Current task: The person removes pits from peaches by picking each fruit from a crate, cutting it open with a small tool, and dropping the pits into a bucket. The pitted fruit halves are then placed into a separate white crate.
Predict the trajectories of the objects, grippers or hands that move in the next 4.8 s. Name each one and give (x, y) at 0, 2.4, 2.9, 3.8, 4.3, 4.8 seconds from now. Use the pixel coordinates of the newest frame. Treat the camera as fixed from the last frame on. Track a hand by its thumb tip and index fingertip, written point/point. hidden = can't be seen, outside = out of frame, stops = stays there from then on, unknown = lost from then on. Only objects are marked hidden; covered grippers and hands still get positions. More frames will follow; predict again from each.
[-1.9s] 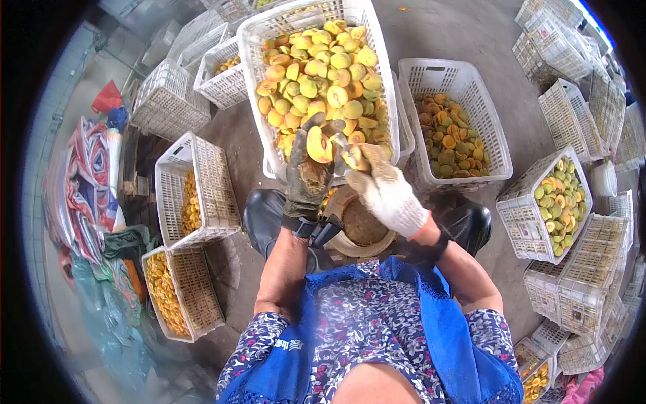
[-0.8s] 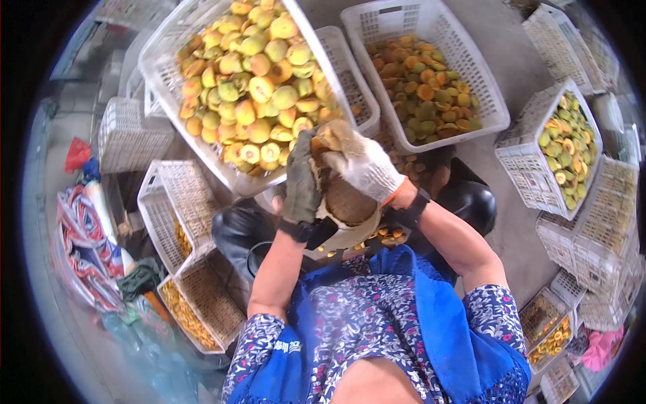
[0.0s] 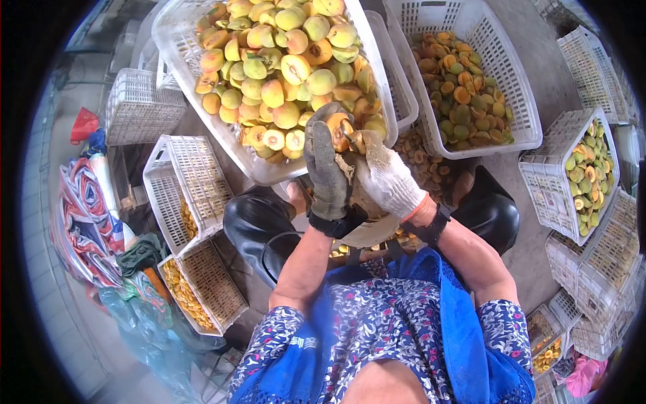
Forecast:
small metal pitting tool: (349, 131) (375, 200) (372, 170) (360, 135) (356, 145) (360, 164)
yellow peach half: (337, 131) (337, 105) hidden hidden hidden hidden
yellow peach half: hidden (362, 148) (354, 149) (337, 145) (348, 145) (355, 157)
left hand: (319, 126)/(334, 109) (310, 107)/(323, 94) (345, 157)/(346, 136) (314, 144)/(330, 118) (343, 146)/(345, 122) (342, 142)/(363, 138)
right hand: (363, 172)/(359, 156) (391, 213)/(389, 209) (381, 189)/(380, 180) (364, 162)/(368, 135) (365, 182)/(363, 169) (368, 188)/(364, 179)

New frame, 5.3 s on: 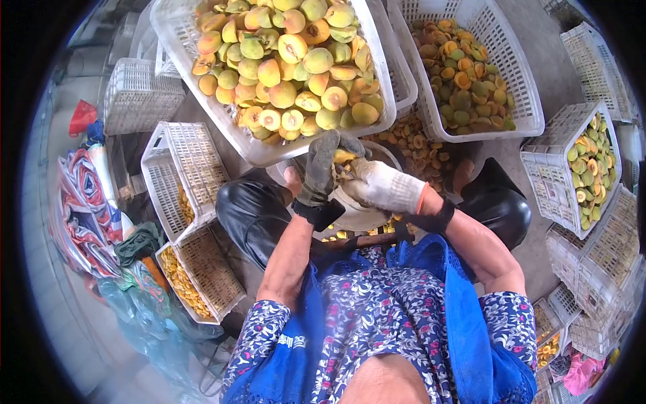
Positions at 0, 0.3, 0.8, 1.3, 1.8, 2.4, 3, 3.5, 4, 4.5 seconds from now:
small metal pitting tool: (345, 171) (366, 189) (364, 193) (360, 126) (361, 129) (362, 140) (361, 146) (357, 158) (356, 163) (364, 179)
yellow peach half: (343, 157) (325, 156) hidden hidden hidden hidden hidden hidden hidden hidden
yellow peach half: (364, 113) (364, 113) (371, 105) (340, 125) (349, 124) (351, 135) (351, 138) (349, 147) (350, 154) (316, 153)
left hand: (334, 133)/(356, 148) (316, 136)/(327, 139) (373, 122)/(357, 98) (327, 130)/(336, 101) (337, 127)/(345, 105) (327, 122)/(353, 117) (333, 123)/(350, 131) (341, 146)/(343, 134) (338, 129)/(357, 136) (317, 140)/(315, 133)
right hand: (352, 194)/(347, 188) (371, 196)/(371, 194) (388, 204)/(387, 204) (364, 159)/(362, 145) (366, 161)/(365, 149) (369, 163)/(371, 135) (364, 160)/(367, 151) (362, 172)/(363, 160) (361, 175)/(357, 172) (378, 193)/(376, 189)

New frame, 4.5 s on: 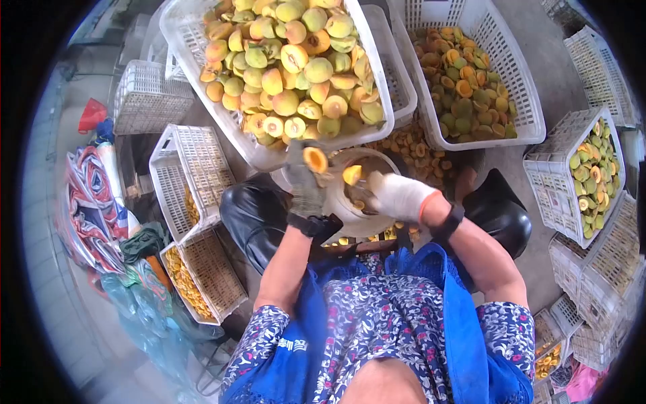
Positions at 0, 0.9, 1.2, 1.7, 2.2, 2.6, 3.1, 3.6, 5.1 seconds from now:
small metal pitting tool: (361, 185) (360, 120) (360, 122) (358, 141) (348, 154) (341, 176) (372, 189) (375, 121) (339, 169)
yellow peach half: (335, 107) (328, 115) (347, 121) (348, 133) (341, 144) (338, 164) (390, 36) hidden hidden
yellow peach half: hidden (355, 94) (355, 94) (355, 94) (355, 94) (355, 94) (355, 94) (340, 108) (337, 158)
left hand: (316, 147)/(315, 140) (303, 112)/(324, 94) (329, 118)/(345, 100) (354, 133)/(348, 113) (317, 118)/(343, 124) (327, 136)/(352, 158) (352, 73)/(346, 61) (339, 109)/(334, 101) (321, 126)/(342, 147)
right hand: (374, 199)/(374, 195) (365, 155)/(359, 140) (363, 156)/(362, 141) (364, 164)/(360, 157) (351, 175)/(349, 164) (345, 186)/(342, 199) (380, 199)/(380, 192) (373, 148)/(378, 131) (350, 176)/(335, 173)

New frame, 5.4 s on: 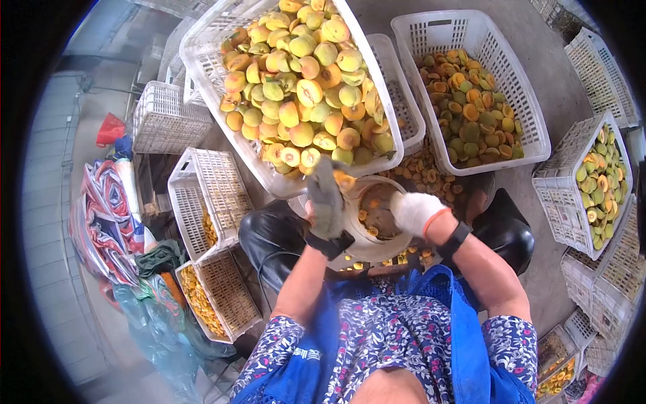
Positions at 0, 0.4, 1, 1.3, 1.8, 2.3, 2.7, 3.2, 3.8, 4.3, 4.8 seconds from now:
small metal pitting tool: (368, 199) (385, 200) (377, 144) (376, 150) (367, 180) (384, 171) (397, 164) (375, 155) (371, 159) (371, 177) (376, 221)
yellow peach half: (343, 181) (438, 54) hidden hidden hidden hidden hidden hidden hidden hidden hidden
yellow peach half: (309, 92) (312, 92) (357, 141) (366, 148) (368, 166) (329, 137) hidden hidden hidden hidden hidden
yellow peach half: hidden hidden hidden hidden (350, 139) (350, 139) (353, 146) (356, 154) (365, 156) (360, 168) (324, 167)
left hand: (325, 160)/(340, 165) (314, 97)/(299, 86) (360, 138)/(356, 126) (345, 137)/(368, 130) (347, 144)/(376, 150) (301, 139)/(310, 114) (351, 146)/(352, 131) (355, 162)/(352, 142) (355, 152)/(370, 139) (337, 149)/(365, 147) (295, 148)/(322, 155)
right hand: (394, 213)/(394, 209) (393, 211)/(395, 209) (384, 175)/(378, 165) (385, 182)/(382, 174) (367, 194)/(364, 188) (390, 227)/(390, 225) (408, 184)/(411, 178) (384, 186)/(375, 176) (382, 190)/(381, 183) (376, 198)/(375, 192) (390, 236)/(387, 233)

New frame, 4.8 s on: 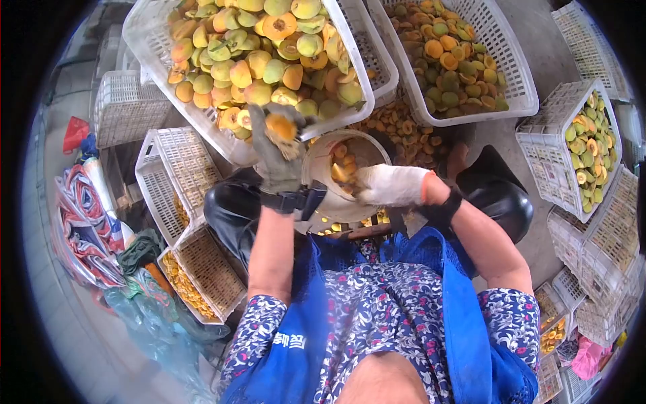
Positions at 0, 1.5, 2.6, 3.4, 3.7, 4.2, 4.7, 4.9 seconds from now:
small metal pitting tool: (348, 182) (380, 111) (351, 117) (339, 152) (332, 169) (357, 179) (334, 140) (326, 115)
yellow peach half: hidden (352, 158) (337, 111) (335, 144) (328, 157) (326, 14) hidden hidden
yellow peach half: hidden hidden hidden hidden hidden hidden (256, 99) (301, 111)
left hand: (248, 109)/(279, 113) (353, 157)/(353, 146) (323, 120)/(327, 98) (319, 119)/(345, 128) (307, 129)/(334, 146) (244, 56)/(233, 30) (252, 109)/(246, 79) (297, 124)/(291, 89)
right hand: (365, 197)/(362, 194) (390, 142)/(383, 132) (350, 151)/(355, 131) (346, 174)/(338, 174) (341, 177)/(329, 179) (370, 194)/(372, 190) (342, 152)/(337, 148) (339, 146)/(332, 140)

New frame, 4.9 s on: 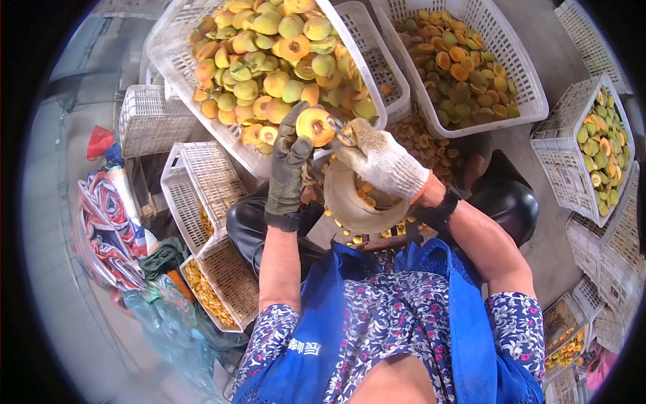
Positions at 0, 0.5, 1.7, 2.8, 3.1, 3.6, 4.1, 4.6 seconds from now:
small metal pitting tool: (338, 129) (352, 139) (382, 197) (352, 97) (353, 101) (336, 112) (343, 78) (341, 85)
yellow peach half: (315, 126) (343, 129) (317, 148) hidden hidden hidden hidden hidden
yellow peach half: hidden hidden hidden (331, 121) (336, 128) (319, 137) (308, 104) (327, 125)
left hand: (310, 138)/(306, 106) (347, 131)/(338, 111) (309, 132)/(322, 140) (328, 135)/(318, 103) (354, 147)/(328, 109) (307, 149)/(319, 115) (295, 112)/(303, 91) (327, 135)/(314, 105)
right hand: (351, 158)/(345, 153) (360, 166)/(357, 157) (393, 205)/(391, 201) (344, 118)/(349, 128) (335, 131)/(343, 129) (333, 142)/(333, 139) (326, 100)/(337, 97) (345, 108)/(347, 100)

